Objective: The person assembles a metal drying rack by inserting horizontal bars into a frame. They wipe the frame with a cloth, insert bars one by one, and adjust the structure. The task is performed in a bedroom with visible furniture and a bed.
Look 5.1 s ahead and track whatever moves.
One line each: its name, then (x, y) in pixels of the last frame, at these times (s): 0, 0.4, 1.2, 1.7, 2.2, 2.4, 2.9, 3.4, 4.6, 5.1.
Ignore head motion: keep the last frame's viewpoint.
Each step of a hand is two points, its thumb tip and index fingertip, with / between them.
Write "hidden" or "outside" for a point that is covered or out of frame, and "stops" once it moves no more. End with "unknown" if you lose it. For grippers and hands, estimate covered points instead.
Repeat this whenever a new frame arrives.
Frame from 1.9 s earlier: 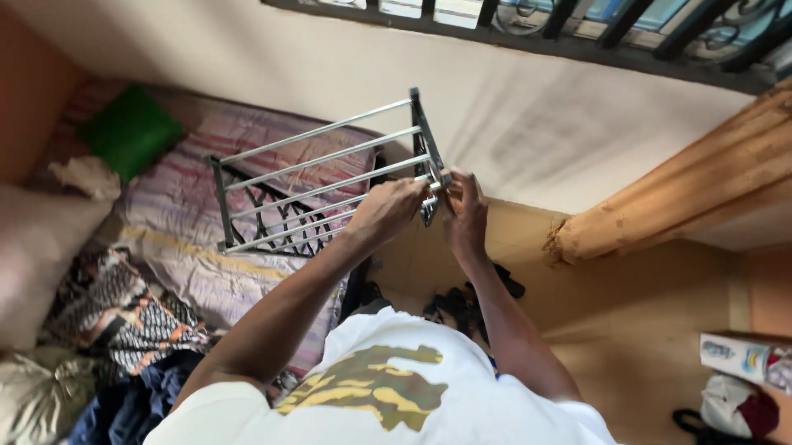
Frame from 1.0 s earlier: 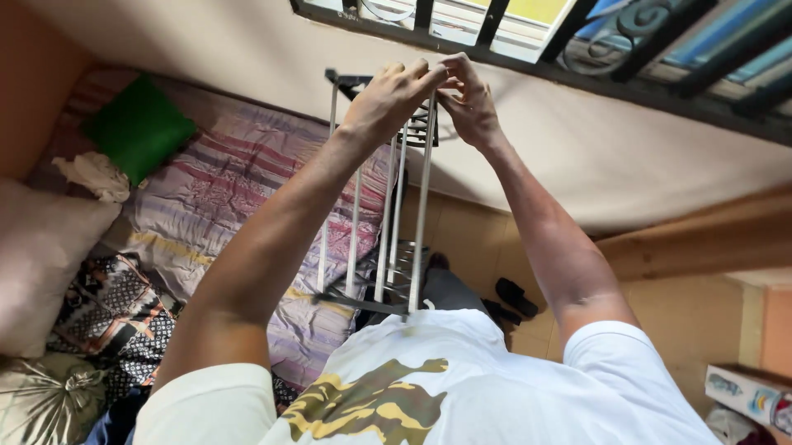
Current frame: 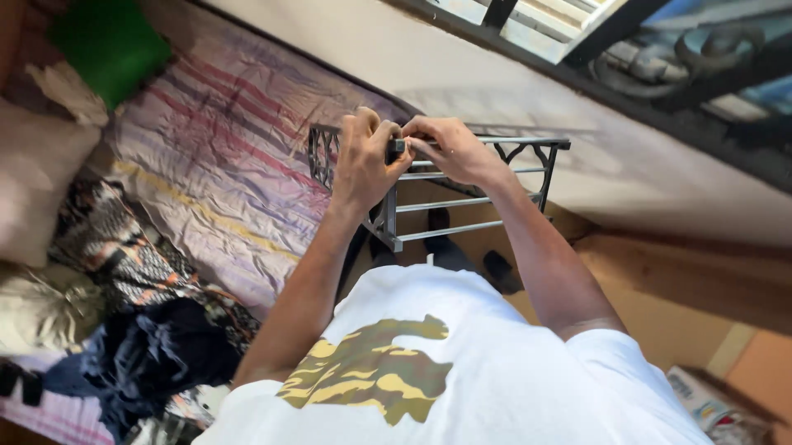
black rack frame with metal bars: (445, 188) (439, 215) (424, 240) (446, 242) (433, 233) (440, 244) (446, 284) (451, 314) (251, 184) (289, 194)
silver metal rod: (489, 141) (460, 187) (453, 218) (481, 214) (480, 216) (502, 238) (515, 375) (496, 402) (327, 210) hidden
left hand: (408, 148)/(396, 135) (377, 195)/(363, 174) (359, 227)/(350, 203) (382, 216)/(369, 203) (406, 227)/(390, 219) (428, 250)/(427, 234) (456, 353)/(470, 348) (445, 388)/(446, 383) (296, 256)/(296, 253) (318, 302)/(327, 285)
right hand: (405, 144)/(401, 137) (376, 199)/(373, 187) (370, 220)/(365, 208) (385, 216)/(394, 208) (446, 227)/(448, 208) (443, 253)/(454, 230) (471, 363)/(484, 348) (456, 430)/(483, 441) (308, 257)/(313, 249) (339, 313)/(338, 302)

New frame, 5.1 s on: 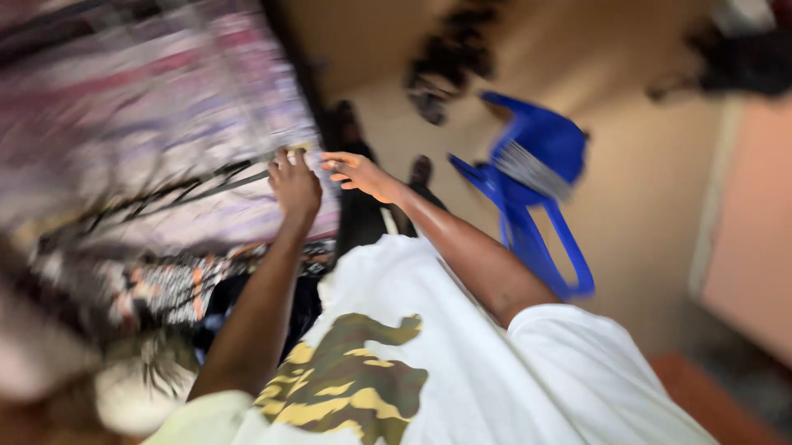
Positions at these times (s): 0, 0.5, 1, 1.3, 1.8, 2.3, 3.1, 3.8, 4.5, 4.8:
black rack frame with metal bars: (167, 105) (156, 128) (156, 128) (156, 128) (156, 128) (156, 128) (156, 128) (156, 128) (157, 142) (131, 132)
blue plastic chair: (535, 185) (535, 208) (536, 206) (545, 197) (585, 164) (517, 46) outside outside outside outside
bundle of metal rods: (532, 171) (538, 178) (538, 176) (546, 175) (587, 126) outside outside outside outside outside
left hand: (309, 174)/(298, 151) (521, 237)/(497, 210) (498, 236)/(501, 210) (505, 234)/(516, 209) (532, 230)/(538, 203) (474, 148)/(466, 114) (396, 73)/(371, 53) (391, 81)/(358, 66) (285, 178)/(275, 162) (272, 173)/(270, 167)
right hand: (334, 163)/(325, 156) (573, 274)/(598, 276) (561, 281)/(573, 279) (567, 282)/(583, 281) (620, 268)/(644, 261) (601, 147)/(624, 130) (513, 34)/(537, 7) (512, 1)/outside (406, 104)/(395, 89) (420, 90)/(412, 76)

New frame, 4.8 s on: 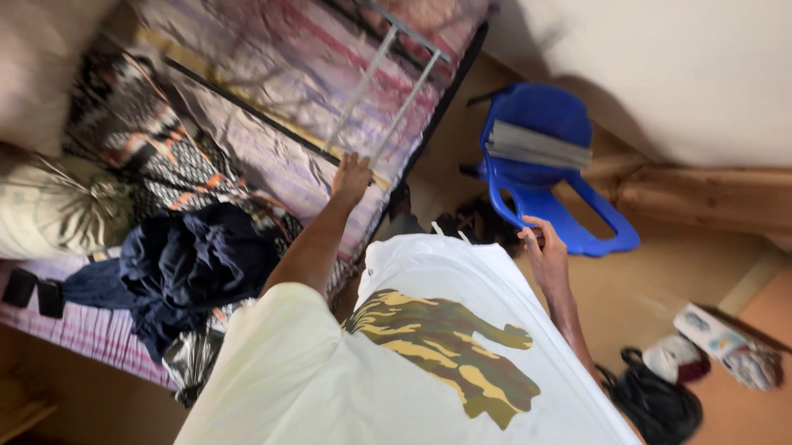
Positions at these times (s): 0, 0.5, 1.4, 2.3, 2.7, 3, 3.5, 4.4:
black rack frame with metal bars: (316, 74) (306, 64) (484, 191) (552, 207) (525, 185) (493, 160) (461, 118) (364, 113)
silver metal rod: (406, 109) (367, 36) (579, 128) (789, 116) hidden hidden hidden (564, 160)
left hand: (367, 179)/(368, 175) (273, 83)/(281, 66) (429, 215)/(431, 195) (450, 247)/(460, 239) (463, 242)/(451, 235) (462, 216)/(452, 217) (489, 173)/(498, 168) (386, 146)/(393, 137)
right hand: (526, 230)/(526, 220) (451, 152)/(446, 133) (459, 183)/(439, 171) (661, 152)/(647, 147) (721, 96)/(712, 88) (613, 127)/(610, 118) (540, 143)/(532, 136) (518, 155)/(513, 149)

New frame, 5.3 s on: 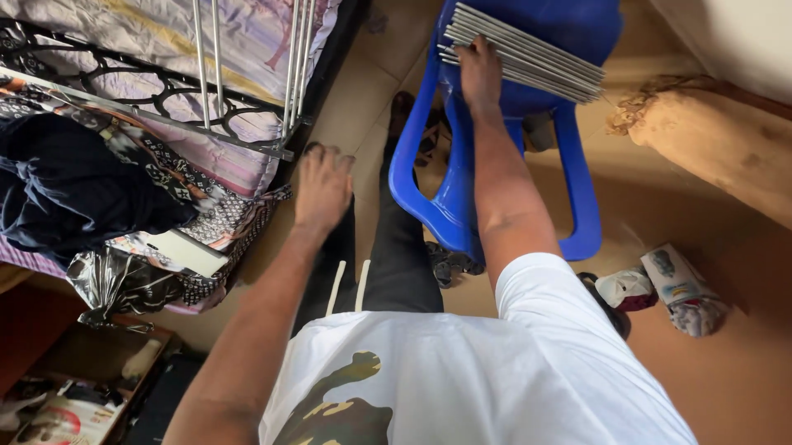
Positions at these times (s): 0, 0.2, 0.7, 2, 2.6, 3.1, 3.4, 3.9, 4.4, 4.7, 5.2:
black rack frame with metal bars: (173, 68) (173, 68) (161, 91) outside outside outside (182, 422) (184, 294) (169, 270) (110, 294) (100, 339)
silver metal rod: hidden hidden hidden outside (114, 441) outside outside (159, 237) (141, 199) (54, 268) (80, 251)
left hand: (349, 178)/(350, 157) (358, 194)/(358, 174) (279, 160)/(282, 141) outside outside outside outside outside outside (222, 309)/(194, 282) (291, 231)/(289, 216)
right hand: (462, 55)/(458, 50) (457, 51)/(457, 49) (448, 88)/(452, 76) outside outside outside outside (398, 233)/(447, 220) (340, 192)/(342, 138) (303, 205)/(307, 150) (312, 246)/(318, 183)

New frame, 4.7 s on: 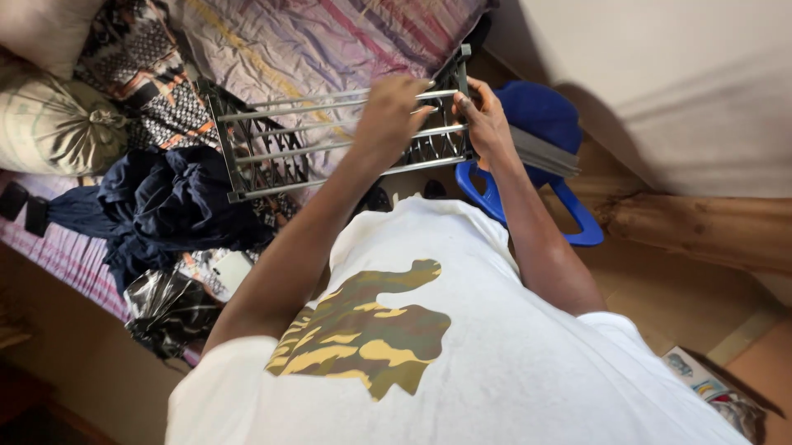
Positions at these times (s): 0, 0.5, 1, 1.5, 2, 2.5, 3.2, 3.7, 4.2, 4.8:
black rack frame with metal bars: (340, 136) (347, 138) (344, 134) (332, 133) (339, 127) (350, 126) (370, 129) (358, 111) (363, 29) (360, 69)
silver metal rod: (337, 105) (343, 107) (336, 96) (328, 99) (331, 93) (341, 99) (269, 67) (178, 160) (219, 52) (283, 143)
left hand: (430, 106)/(427, 86) (448, 105)/(444, 105) (433, 102)/(440, 92) (434, 93)/(429, 102) (437, 95)/(432, 92) (432, 101)/(425, 96) (339, 39)/(324, 45) (206, 88)/(186, 31) (225, 35)/outside (293, 133)/(291, 114)
right hand: (456, 93)/(456, 80) (461, 106)/(461, 89) (461, 99)/(460, 83) (451, 95)/(451, 79) (453, 91)/(454, 78) (461, 92)/(459, 79) (475, 98)/(474, 83) (460, 73)/(464, 56) (476, 19)/outside (429, 117)/(434, 104)

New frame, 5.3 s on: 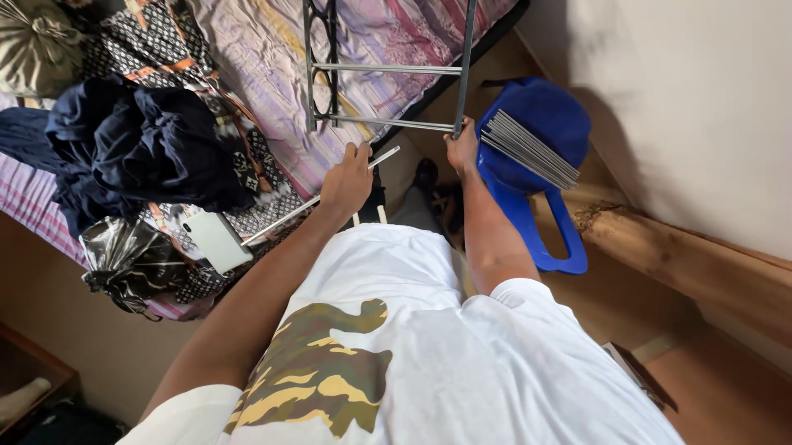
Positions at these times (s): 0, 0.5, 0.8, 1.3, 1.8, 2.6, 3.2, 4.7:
black rack frame with metal bars: (386, 62) (394, 71) (395, 72) (402, 99) (402, 99) (402, 99) (402, 99) (455, 22)
silver metal rod: (322, 197) (355, 198) (379, 192) (518, 158) (521, 165) hidden hidden hidden
silver metal rod: hidden hidden hidden hidden hidden hidden (522, 144) (449, 87)
left hand: (372, 170)/(367, 154) (409, 173)/(405, 160) (430, 165)/(427, 160) (542, 159)/(542, 147) (524, 172)/(512, 161) (521, 177)/(521, 170) (398, 165)/(394, 158) (308, 46)/(328, 28)
right hand: (446, 133)/(462, 116) (451, 137)/(467, 119) (459, 137)/(482, 117) (506, 172)/(505, 167) (540, 166)/(531, 165) (524, 157)/(517, 166) (519, 137)/(512, 138) (372, 88)/(374, 77)

